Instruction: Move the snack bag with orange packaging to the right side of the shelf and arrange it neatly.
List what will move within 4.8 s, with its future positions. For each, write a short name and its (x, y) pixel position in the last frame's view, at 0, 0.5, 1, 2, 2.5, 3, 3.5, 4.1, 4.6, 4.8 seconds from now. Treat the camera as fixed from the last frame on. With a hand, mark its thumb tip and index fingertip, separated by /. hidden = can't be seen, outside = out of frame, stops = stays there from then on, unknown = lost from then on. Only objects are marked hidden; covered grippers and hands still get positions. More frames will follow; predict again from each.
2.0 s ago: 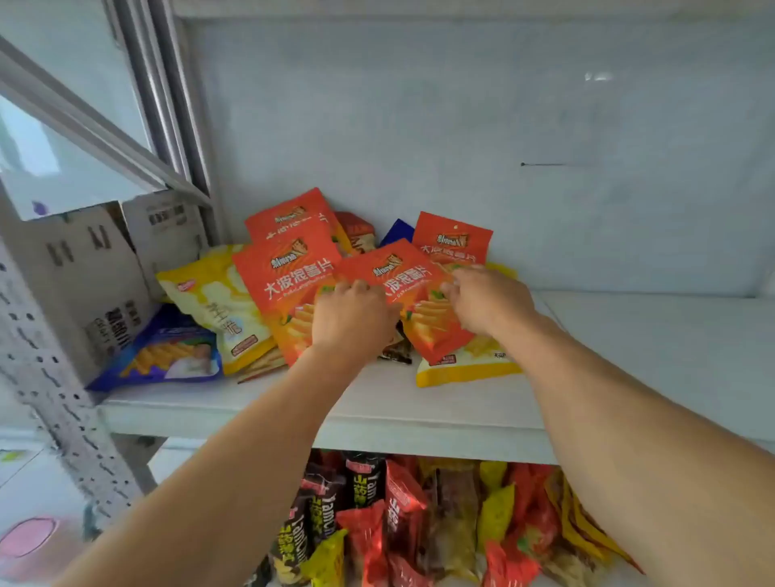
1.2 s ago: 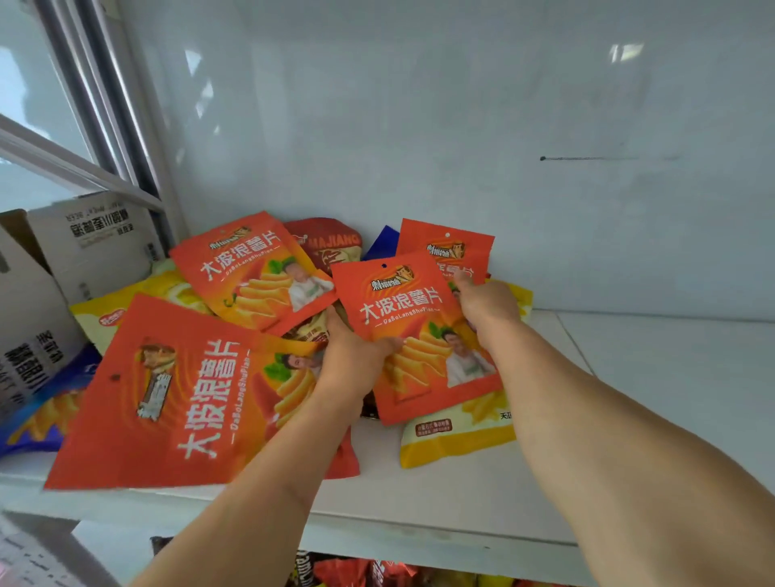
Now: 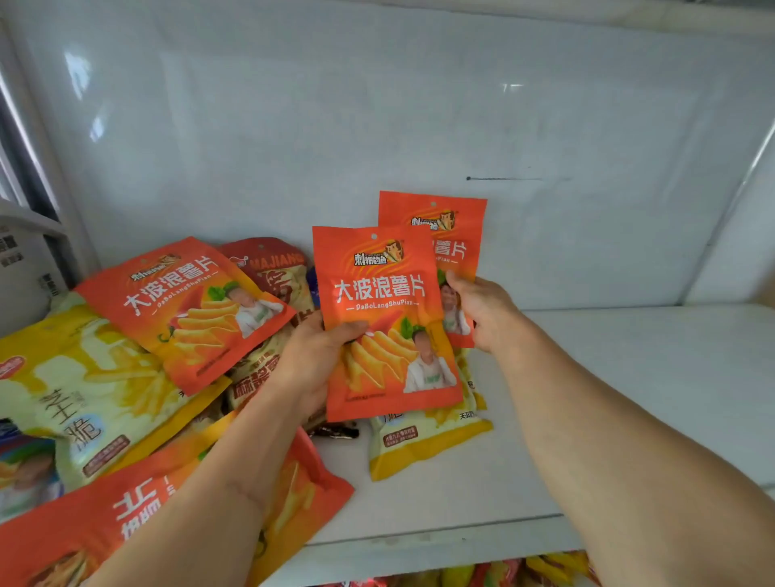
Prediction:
orange chip bag: (385, 322) (493, 340) (698, 345) outside outside outside outside stops
orange chip bag: (446, 260) (547, 270) (730, 291) outside (721, 276) stops
left hand: (368, 325)/(369, 314) (468, 341)/(475, 332) (681, 348)/(674, 338) outside outside/(774, 319) (772, 316)/(730, 311) (706, 350)/(678, 352) (551, 487)/(514, 488) (275, 519)/(254, 584) (203, 504)/(166, 561)
right hand: (439, 273)/(437, 286) (551, 282)/(547, 295) (743, 306)/(752, 321) outside outside/(773, 305) outside (728, 341)/(706, 341) (565, 432)/(541, 425) (309, 440)/(309, 422) (245, 407)/(254, 384)

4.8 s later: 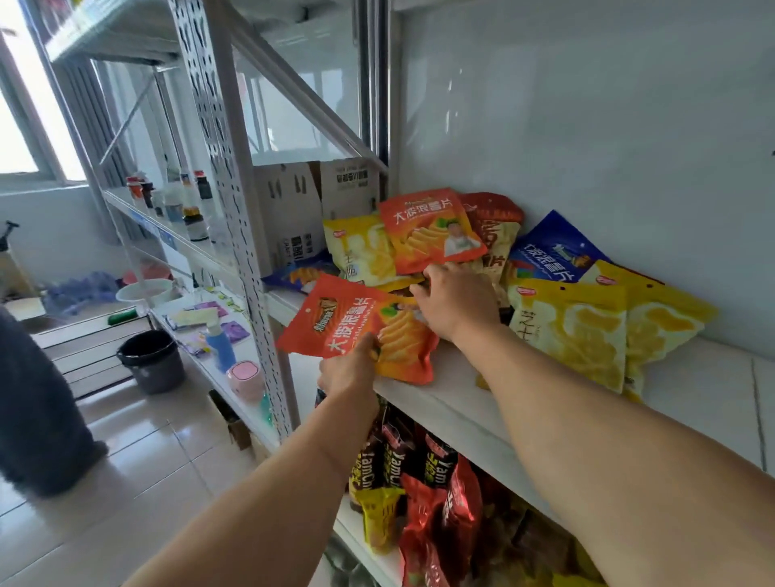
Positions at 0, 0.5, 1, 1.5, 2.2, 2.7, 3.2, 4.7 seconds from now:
orange chip bag: (361, 328) (370, 273) (388, 276) (455, 302) outside hidden hidden hidden
orange chip bag: (431, 229) (422, 225) (445, 254) (550, 237) outside hidden hidden outside
left hand: (376, 324)/(355, 354) (333, 250)/(333, 249) (367, 257)/(364, 256) (427, 285)/(437, 275) outside outside unknown
right hand: (415, 282)/(430, 279) (423, 217)/(457, 209) (433, 228)/(463, 237) (548, 238)/(561, 247) outside unknown

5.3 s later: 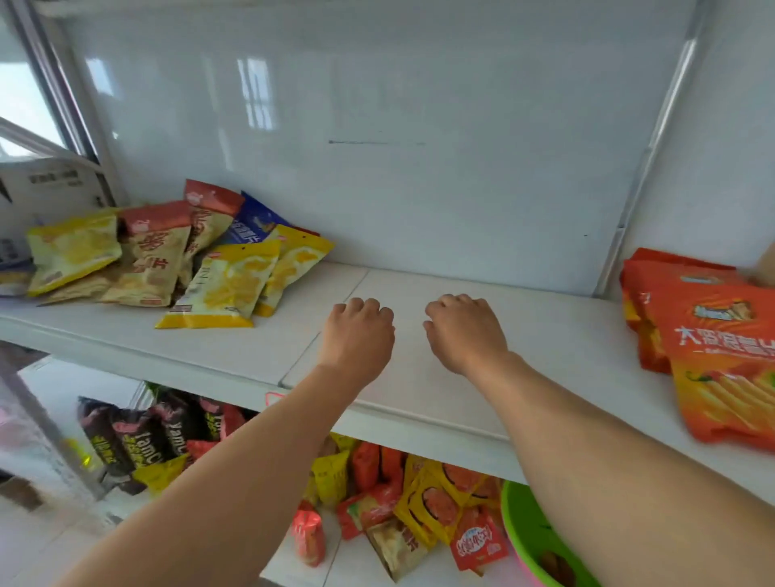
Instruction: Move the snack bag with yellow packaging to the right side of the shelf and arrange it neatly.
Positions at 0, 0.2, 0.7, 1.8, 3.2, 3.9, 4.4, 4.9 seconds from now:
yellow snack bag: (224, 286) (224, 286) (235, 279) (296, 301) (552, 310) stops
yellow snack bag: (288, 261) (288, 261) (297, 256) (390, 273) (573, 257) (566, 258) stops
left hand: (388, 321)/(378, 317) (308, 313)/(304, 312) (230, 276)/(191, 266) (289, 311)/(292, 300) (552, 309)/(536, 303) (553, 307)/(529, 300) (423, 289)/(416, 281) (198, 291)/(199, 283)
right hand: (429, 316)/(432, 314) (354, 301)/(358, 300) (273, 258)/(308, 264) (354, 274)/(359, 282) (601, 252)/(605, 285) (569, 276)/(604, 286) (475, 278)/(479, 278) (235, 284)/(247, 284)

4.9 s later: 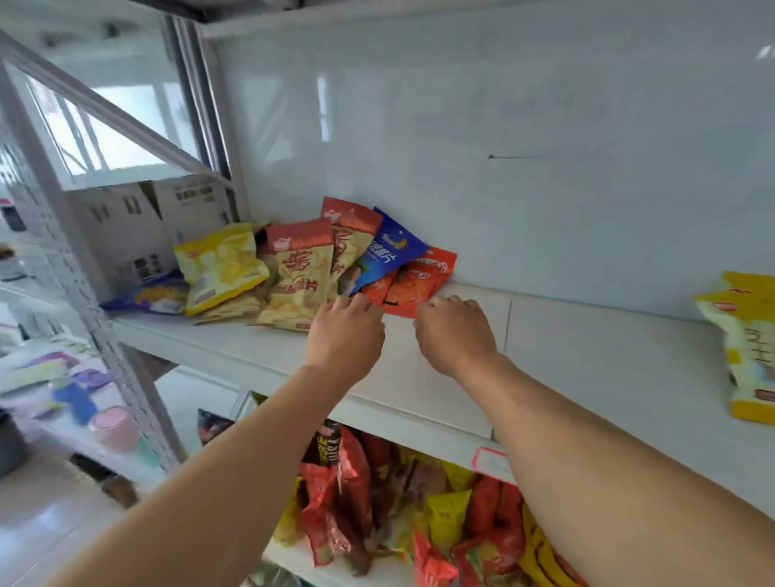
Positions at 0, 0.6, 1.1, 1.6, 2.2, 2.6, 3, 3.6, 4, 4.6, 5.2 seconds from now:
yellow snack bag: (222, 267) (222, 267) (218, 266) (202, 261) (209, 251) (212, 243) (245, 237) (420, 315) (583, 362) (742, 385) outside
yellow snack bag: hidden (243, 229) (243, 229) (264, 225) (271, 211) (283, 204) (340, 199) (555, 282) (749, 343) outside outside
left hand: (381, 321)/(373, 311) (211, 273)/(196, 263) (214, 252)/(191, 257) (202, 254)/(184, 248) (212, 250)/(202, 248) (222, 243)/(221, 243) (253, 235)/(259, 233) (429, 315)/(434, 306) (574, 358)/(573, 351) (695, 377)/(687, 369) outside/(767, 390)
right hand: (418, 315)/(421, 313) (253, 253)/(262, 248) (236, 222)/(263, 233) (240, 220)/(255, 237) (263, 207)/(266, 224) (252, 191)/(280, 214) (323, 194)/(333, 204) (541, 281)/(556, 292) (742, 333)/(757, 348) outside outside

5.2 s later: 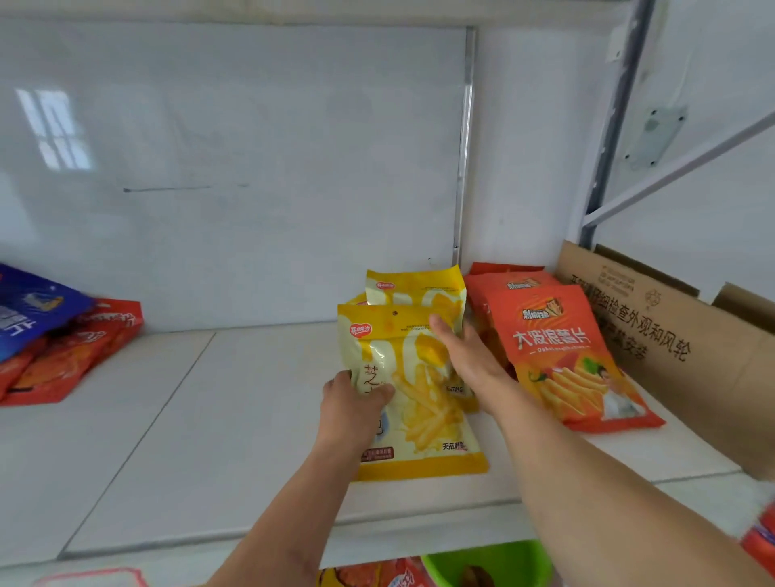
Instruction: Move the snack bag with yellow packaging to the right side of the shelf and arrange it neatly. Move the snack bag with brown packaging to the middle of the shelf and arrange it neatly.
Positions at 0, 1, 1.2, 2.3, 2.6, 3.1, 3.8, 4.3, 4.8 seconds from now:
yellow snack bag: (408, 391) (419, 367) (416, 368) (405, 359) stops
yellow snack bag: (424, 303) (414, 285) stops
brown MAJIANG snack bag: outside outside outside outside outside outside outside (61, 361) (212, 349)
brown MAJIANG snack bag: outside outside outside outside outside outside (61, 323) (268, 314) (318, 312)
left hand: (391, 380)/(374, 378) (398, 356)/(365, 348) (370, 354)/(336, 346) outside outside outside outside (149, 362)/(161, 350) (248, 350)/(241, 345)
right hand: (431, 310)/(442, 311) (405, 333)/(456, 301) (407, 329)/(459, 281) outside outside outside outside/(15, 361) (251, 321)/(253, 334) (306, 312)/(309, 323)

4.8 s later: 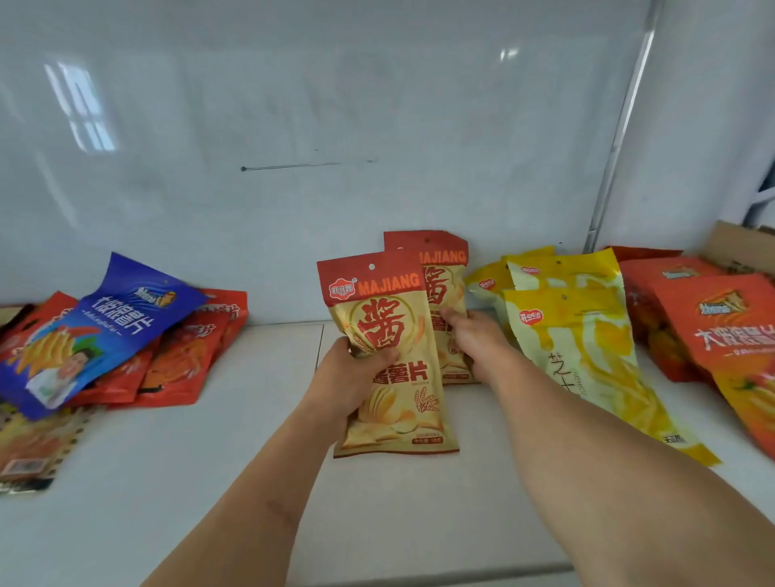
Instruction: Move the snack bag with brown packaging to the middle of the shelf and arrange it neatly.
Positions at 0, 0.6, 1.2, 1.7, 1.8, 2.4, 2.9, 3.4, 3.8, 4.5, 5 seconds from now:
brown MAJIANG snack bag: (387, 353) (416, 344) (414, 344) (411, 335) stops
brown MAJIANG snack bag: (436, 303) (424, 255) stops
brown MAJIANG snack bag: outside outside outside outside outside outside outside outside (62, 467) (319, 440) (383, 420)
brown MAJIANG snack bag: outside outside outside outside outside outside outside (40, 338) (197, 381) (424, 371) (451, 363)
left hand: (399, 350)/(380, 344) (434, 342)/(403, 335) (394, 331)/(344, 324) (198, 385)/(188, 373) (131, 403)/(127, 394) outside outside outside (29, 475)/(29, 416) (314, 439)/(287, 388) (388, 415)/(349, 376)
right hand: (441, 305)/(438, 316) (420, 288)/(424, 309) (414, 297)/(444, 301) (270, 339)/(289, 328) (214, 357)/(238, 349) outside outside outside/(26, 366) (161, 394)/(177, 408) (424, 366)/(423, 374) (443, 355)/(446, 365)

